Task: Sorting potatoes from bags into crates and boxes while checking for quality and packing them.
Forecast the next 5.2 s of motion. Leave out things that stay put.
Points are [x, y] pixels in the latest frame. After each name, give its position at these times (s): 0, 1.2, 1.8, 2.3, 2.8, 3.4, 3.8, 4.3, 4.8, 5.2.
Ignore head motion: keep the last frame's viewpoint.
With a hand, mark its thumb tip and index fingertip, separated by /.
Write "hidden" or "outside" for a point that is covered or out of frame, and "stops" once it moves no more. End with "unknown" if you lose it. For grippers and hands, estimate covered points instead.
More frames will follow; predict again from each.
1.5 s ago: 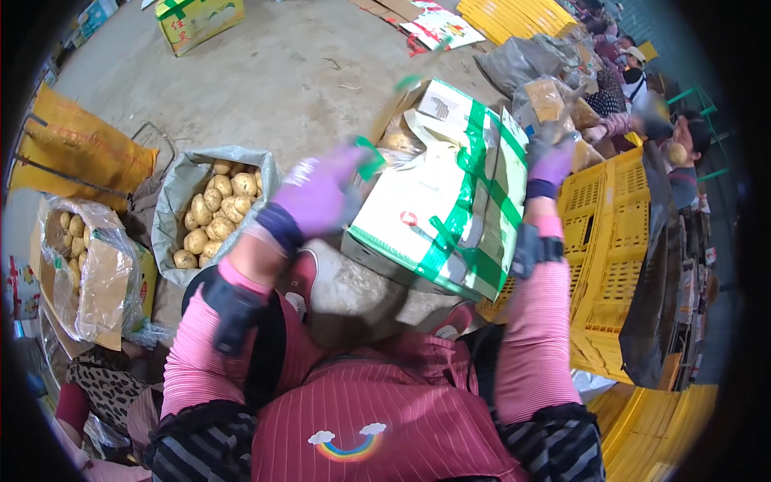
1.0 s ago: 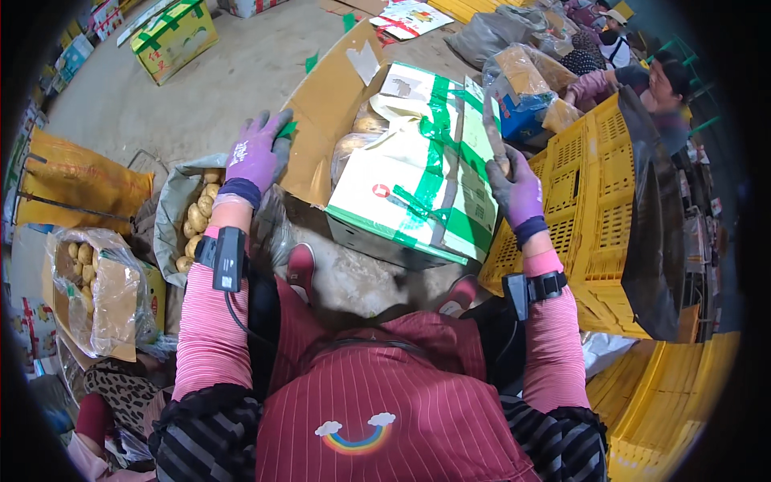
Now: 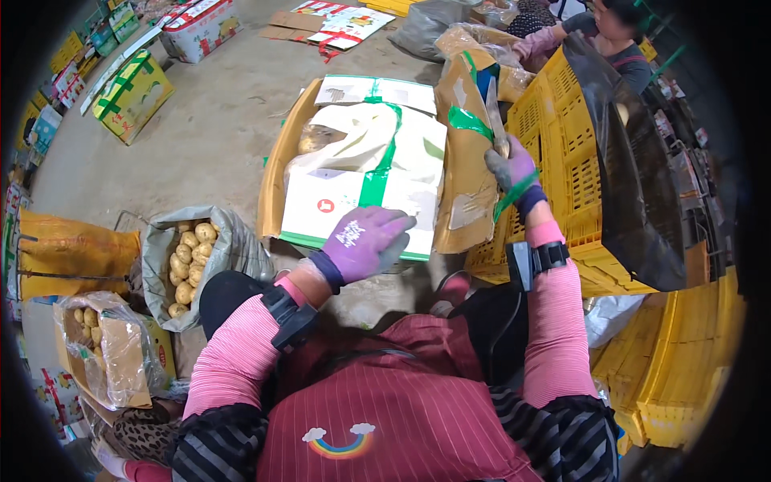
cardboard potato box with green tape: [367, 169] [350, 167] [371, 166] [376, 165] [369, 176] [361, 177] [370, 189] [362, 171] [359, 188] [359, 188]
knife: [496, 120] [444, 202] [504, 165] [480, 162] [509, 189] [389, 164] [449, 157] [450, 178] [443, 129] [405, 118]
left hand: [397, 238]/[405, 219] [383, 215]/[387, 186] [390, 194]/[380, 175] [387, 215]/[384, 193] [361, 204]/[334, 187] [360, 210]/[339, 187] [348, 322]/[333, 301] [359, 284]/[349, 280] [381, 223]/[386, 181] [371, 245]/[372, 207]
right hand: [482, 149]/[488, 130] [434, 211]/[439, 219] [493, 191]/[500, 184] [474, 195]/[482, 184] [508, 220]/[511, 211] [426, 169]/[422, 160] [467, 181]/[474, 169] [469, 205]/[473, 193] [459, 150]/[467, 144] [422, 131]/[433, 132]

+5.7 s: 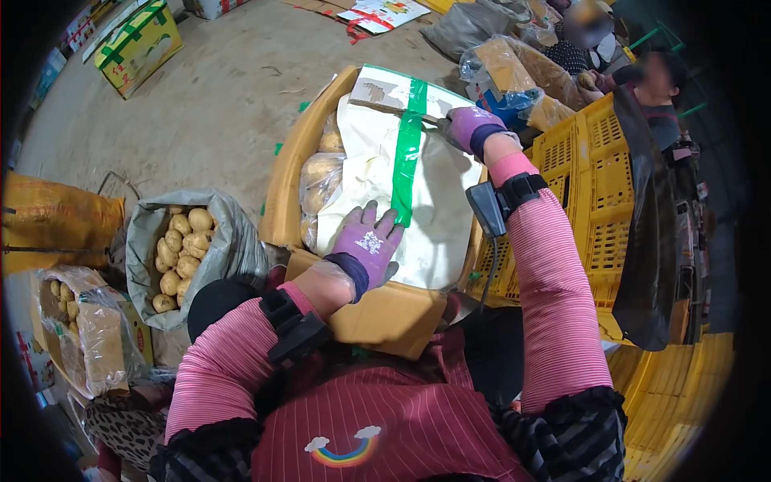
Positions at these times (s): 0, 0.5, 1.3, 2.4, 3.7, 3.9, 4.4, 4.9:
cardboard potato box with green tape: [379, 199] [381, 194] [380, 201] [371, 210] [404, 191] [392, 194] [387, 206] [387, 206]
knife: [398, 111] [431, 92] [495, 91] hidden hidden hidden hidden hidden
white paper sheet with green tape strip: [404, 187] [404, 187] [404, 187] [404, 187] [661, 399] [623, 380] [558, 366] [573, 372]
left hand: [392, 264]/[399, 224] [391, 260]/[398, 219] [390, 269]/[397, 229] [389, 274]/[399, 233] [338, 235]/[340, 215] [335, 242]/[336, 218] [346, 249]/[341, 223] [396, 143]/[395, 111]
right hand: [444, 125]/[456, 129] [432, 114]/[427, 120] [489, 106]/[500, 106] [437, 85]/[441, 85] [645, 423]/[647, 424] [619, 404]/[622, 402] [578, 379]/[581, 377] [518, 374]/[525, 363]

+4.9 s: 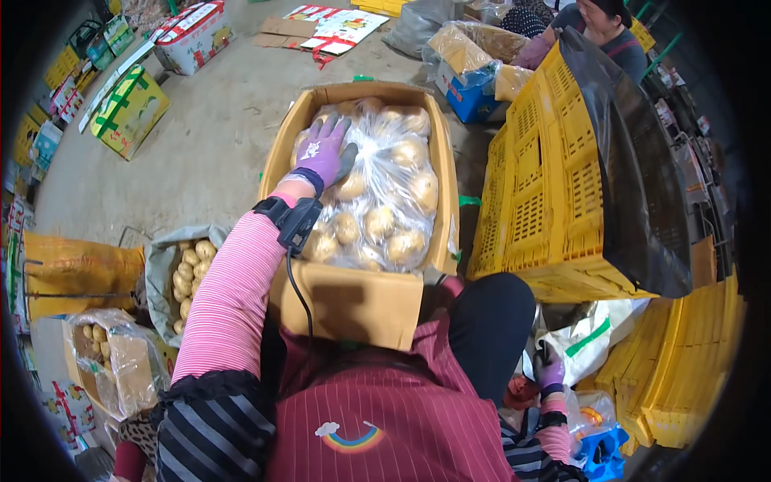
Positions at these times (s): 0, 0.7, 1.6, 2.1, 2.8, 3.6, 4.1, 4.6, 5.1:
white paper sheet with green tape strip: [588, 340] [610, 326] stops
clear plastic liner bag: [371, 183] [371, 183] [364, 178] [349, 181] [366, 186] [335, 207] [350, 221] [330, 230] [374, 235]
left hand: [351, 148]/[345, 121] [361, 104]/[353, 97] [343, 166]/[340, 166] [329, 185]/[324, 186] [323, 174]/[321, 143] [195, 236]/[185, 200] [271, 316]/[277, 305] [180, 230]/[185, 225] [301, 239]/[306, 226]
right hand: [540, 354]/[545, 341] [512, 373]/[517, 364] [541, 262]/[540, 240] [373, 194]/[372, 162] [460, 228]/[452, 219] [427, 268]/[418, 215] [451, 328]/[438, 319] [476, 240]/[471, 236] [606, 209]/[619, 187]

